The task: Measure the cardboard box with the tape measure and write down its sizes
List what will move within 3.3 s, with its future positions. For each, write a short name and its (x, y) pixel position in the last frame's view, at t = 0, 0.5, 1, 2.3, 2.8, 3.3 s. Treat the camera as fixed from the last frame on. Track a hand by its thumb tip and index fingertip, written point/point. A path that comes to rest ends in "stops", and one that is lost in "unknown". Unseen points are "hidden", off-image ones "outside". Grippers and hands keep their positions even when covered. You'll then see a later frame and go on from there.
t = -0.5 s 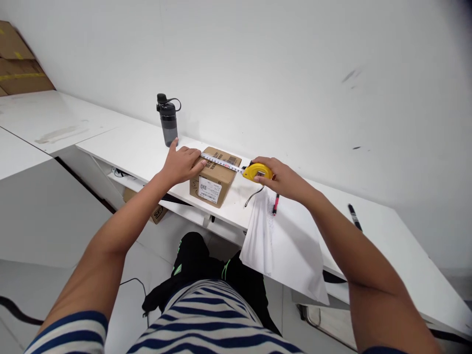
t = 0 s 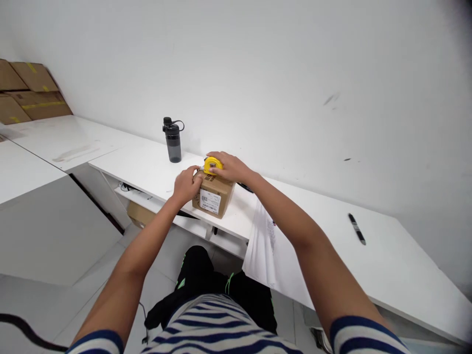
small cardboard box with white label: (214, 192) (224, 196) (226, 198) (226, 196) (208, 194) (214, 198)
yellow tape measure: (213, 165) (220, 155) (224, 169) (224, 160) (239, 163) (208, 173)
left hand: (200, 175)/(200, 168) (209, 183)/(192, 169) (212, 177)/(206, 168) (211, 177)/(205, 169) (188, 182)/(188, 176) (192, 181)/(195, 176)
right hand: (210, 169)/(205, 157) (217, 154)/(217, 144) (222, 168)/(220, 158) (222, 163)/(222, 151) (237, 166)/(248, 145) (210, 177)/(203, 159)

